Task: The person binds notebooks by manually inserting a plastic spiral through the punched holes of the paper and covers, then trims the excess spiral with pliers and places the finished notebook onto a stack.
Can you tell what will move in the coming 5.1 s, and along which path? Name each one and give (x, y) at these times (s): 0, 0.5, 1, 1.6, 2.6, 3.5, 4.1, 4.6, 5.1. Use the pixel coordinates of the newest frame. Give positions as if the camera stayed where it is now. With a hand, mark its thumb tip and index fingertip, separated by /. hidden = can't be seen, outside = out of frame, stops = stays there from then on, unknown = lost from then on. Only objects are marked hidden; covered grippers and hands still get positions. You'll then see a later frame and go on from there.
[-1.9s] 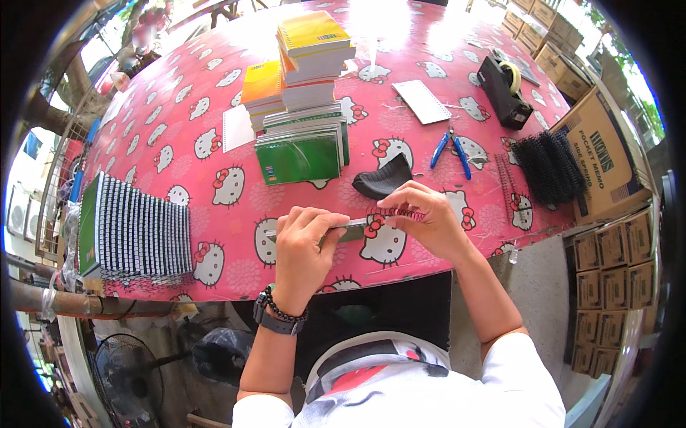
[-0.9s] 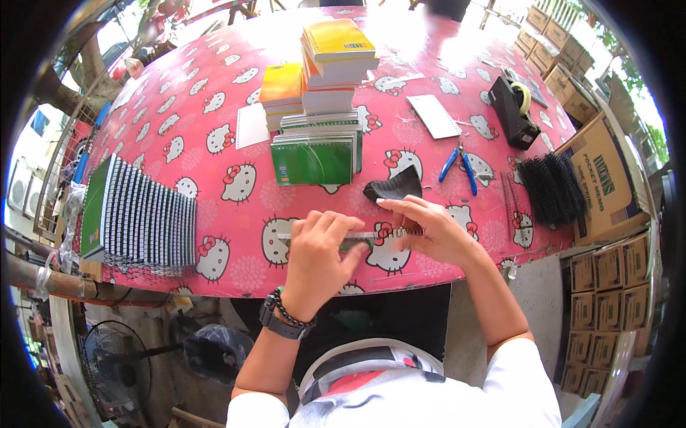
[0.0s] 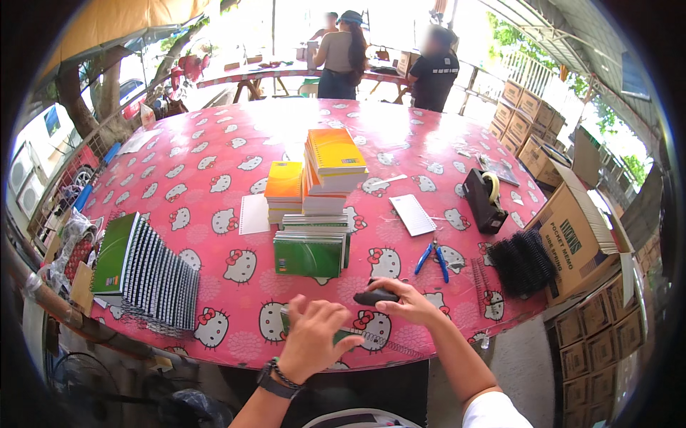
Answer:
green pocket notebook: (322, 331) (321, 328) (322, 328) (326, 327) (335, 323) (314, 334) (104, 300) (123, 249) (114, 254)
curved black rubber pad: (376, 295) (360, 312) (350, 304) (326, 304) (336, 296) (336, 296) (336, 296) (343, 304) (352, 285)
black plastic spiral coil: (388, 343) (376, 342) (340, 329) (329, 325) (336, 318) (315, 331) (110, 283) (138, 248) (131, 257)
left hand: (357, 335)/(348, 322) (335, 337)/(324, 329) (319, 331)/(297, 310) (321, 330)/(301, 315) (323, 325)/(315, 315) (320, 335)/(312, 326) (56, 230)/(71, 222) (150, 225)/(140, 205) (250, 243)/(252, 212)
right hand: (376, 307)/(370, 291) (359, 325)/(353, 309) (349, 318)/(343, 307) (329, 324)/(321, 307) (330, 325)/(327, 308) (321, 338)/(325, 322) (341, 299)/(342, 269) (346, 322)/(342, 292) (354, 310)/(354, 293)

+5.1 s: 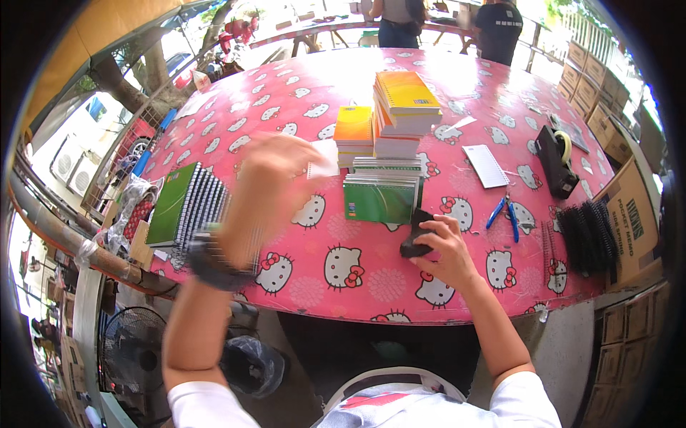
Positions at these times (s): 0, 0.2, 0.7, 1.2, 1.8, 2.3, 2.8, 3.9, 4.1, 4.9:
green pocket notebook: (378, 202) (374, 205) (381, 216) (378, 268) (377, 273) (369, 278) (374, 278) (372, 281) (369, 280) (374, 276)
curved black rubber pad: (417, 235) (426, 232) (425, 236) (425, 236) (425, 236) (425, 236) (417, 245) (411, 275) (407, 271) (386, 265)
black plastic spiral coil: hidden hidden (542, 247) (493, 231) (442, 275) (440, 280) (439, 294) (435, 301) (425, 292) (400, 281)
left hand: (312, 186)/(313, 154) (386, 199)/(388, 184) (376, 216)/(379, 199) (394, 270)/(392, 261) (397, 280)/(393, 272) (410, 287)/(404, 275) (416, 289)/(409, 275) (394, 289)/(380, 257) (392, 291)/(375, 251) (374, 278)/(350, 264)
right hand: (417, 261)/(418, 243) (432, 264)/(435, 245) (533, 238)/(540, 229) (489, 243)/(485, 225) (438, 271)/(428, 265) (425, 272)/(414, 253) (417, 274)/(408, 231) (412, 278)/(405, 270) (414, 277)/(399, 271) (393, 261)/(384, 256)

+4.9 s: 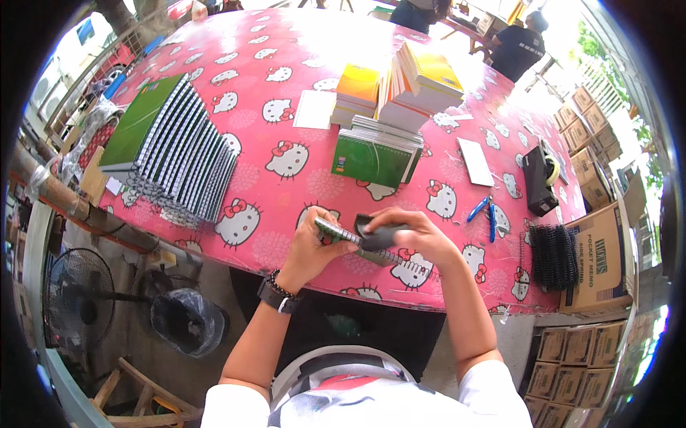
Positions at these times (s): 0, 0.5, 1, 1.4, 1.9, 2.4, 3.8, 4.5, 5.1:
green pocket notebook: (356, 243) (359, 240) (379, 233) (386, 236) (389, 246) (355, 230) (135, 121) (134, 112) (134, 112)
curved black rubber pad: (377, 233) (361, 215) (382, 199) stops
black plastic spiral coil: (386, 254) (367, 239) (387, 223) (384, 225) (380, 233) hidden (125, 118) (120, 123) hidden
left hand: (355, 246)/(334, 225) (355, 243)/(335, 223) (373, 235)/(363, 217) (366, 231)/(364, 224) (370, 237)/(358, 230) (347, 237)/(318, 198) (106, 135)/(120, 119) (71, 214)/(68, 191) (383, 154)/(386, 139)
right hand: (390, 230)/(374, 224) (366, 225)/(363, 207) (376, 231)/(380, 209) (378, 234)/(387, 214) (378, 240)/(388, 228) (374, 192)/(377, 166) (178, 62)/(186, 68) (290, 191)/(294, 151) (431, 226)/(446, 203)

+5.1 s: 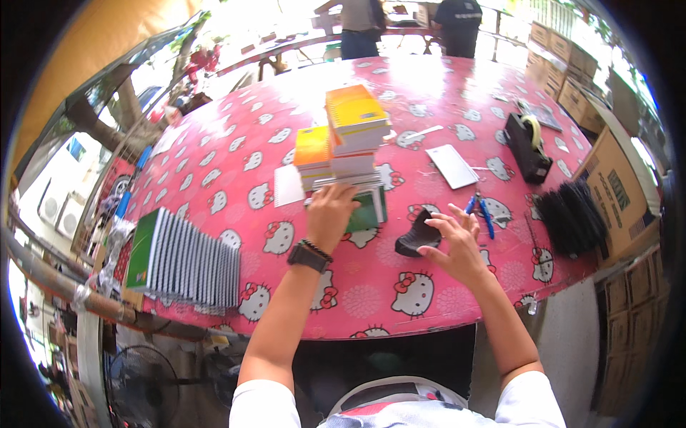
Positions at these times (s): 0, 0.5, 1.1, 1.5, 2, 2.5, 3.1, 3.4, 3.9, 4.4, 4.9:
green pocket notebook: (352, 212) (367, 279) (378, 285) (371, 285) (369, 290) (363, 290) (363, 292) (366, 292) (369, 293) (373, 280) (344, 298)
curved black rubber pad: (419, 235) (419, 235) (419, 235) (419, 235) (419, 237) (429, 268) (401, 273) (398, 265) (376, 267) (414, 242) (414, 242)
black plastic spiral coil: hidden (531, 223) (436, 277) (429, 285) (436, 304) (431, 301) (419, 303) (409, 300) (386, 294) (377, 274) (346, 294)
left hand: (357, 204)/(354, 189) (367, 272)/(366, 260) (383, 286)/(390, 282) (390, 289)/(391, 280) (412, 304)/(403, 291) (393, 300)/(383, 285) (385, 296)/(363, 255) (371, 298)/(345, 274) (369, 296)/(346, 278) (379, 288)/(357, 274) (351, 297)/(338, 290)
right hand: (423, 251)/(431, 223) (529, 220)/(534, 216) (421, 281)/(416, 271) (416, 285)/(409, 264) (417, 261)/(419, 222) (437, 272)/(417, 268) (409, 288)/(401, 272) (400, 282)/(392, 271) (379, 277)/(375, 265) (367, 284)/(364, 264) (347, 302)/(354, 283)

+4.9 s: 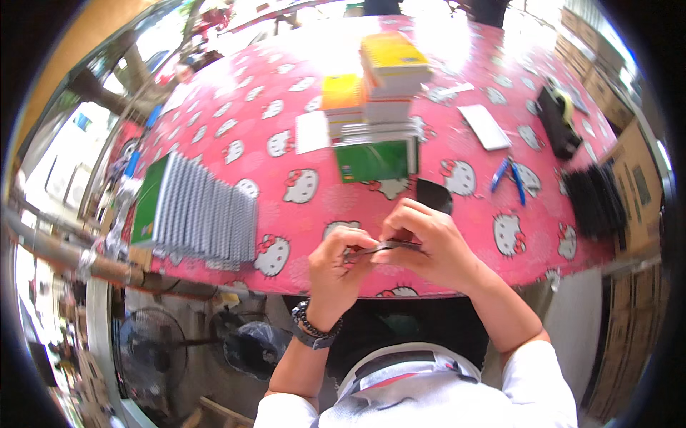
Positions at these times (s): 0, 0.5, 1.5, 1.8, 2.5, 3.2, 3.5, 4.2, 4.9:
green pocket notebook: (377, 251) (274, 248) (160, 192) (148, 193) stops
green pocket notebook: (372, 160) (372, 160) (372, 160) (372, 160) (381, 156) (391, 244) (401, 245) (397, 238) (404, 221)
black plastic spiral coil: (381, 247) (294, 225) (179, 194) (165, 193) (165, 193) (165, 193) (165, 193) hidden hidden
left hand: (383, 251)/(370, 243) (288, 260)/(246, 233) (132, 219)/(138, 199) (107, 258)/(93, 247) (368, 155)/(366, 143) (381, 244)/(367, 231) (387, 237)/(377, 231) (387, 239)/(394, 230) (390, 217)/(401, 208)
right hand: (382, 256)/(391, 235) (271, 213)/(263, 196) (170, 133)/(171, 137) (234, 198)/(234, 167) (535, 219)/(536, 210) (420, 244)/(423, 234) (430, 229)/(433, 221) (533, 182)/(548, 169) (572, 227)/(590, 196)

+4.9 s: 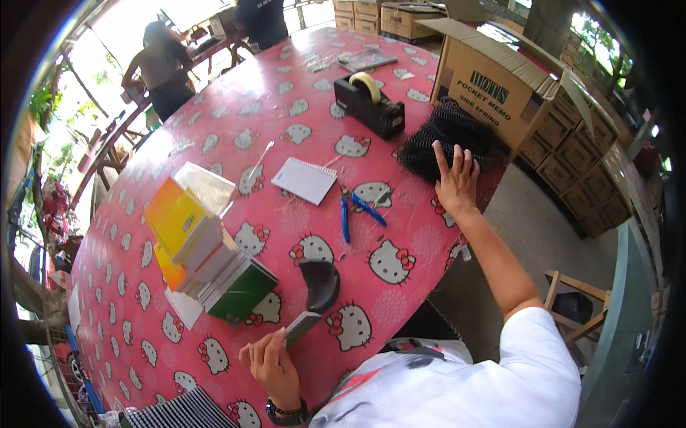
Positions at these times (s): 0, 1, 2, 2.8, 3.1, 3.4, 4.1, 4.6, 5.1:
green pocket notebook: (295, 331) (298, 339) (280, 341) (282, 341) (282, 344) (280, 344) (278, 353) (277, 345) (273, 344)
curved black rubber pad: (320, 284) (320, 284) (320, 284) (320, 284) (320, 284) (320, 284) (320, 284) (299, 278) (291, 274)
black plastic spiral coil: hidden (394, 226) (323, 296) (321, 299) (327, 303) (330, 307) (341, 316) (340, 311) (318, 311)
bundle of black spiral coils: (447, 143) (434, 166) stops
left hand: (282, 342)/(283, 332) (296, 341)/(292, 329) (293, 337)/(285, 330) (293, 340)/(291, 327) (297, 348)/(296, 337) (296, 345)/(293, 335) (319, 336)/(306, 331) (316, 332)/(306, 327) (307, 329)/(297, 327)
right hand: (440, 181)/(436, 146) (388, 235)/(377, 217) (329, 304)/(311, 301) (324, 303)/(307, 307) (329, 307)/(313, 312) (331, 310)/(311, 313) (315, 308)/(285, 294) (322, 297)/(283, 276) (319, 327)/(299, 314)

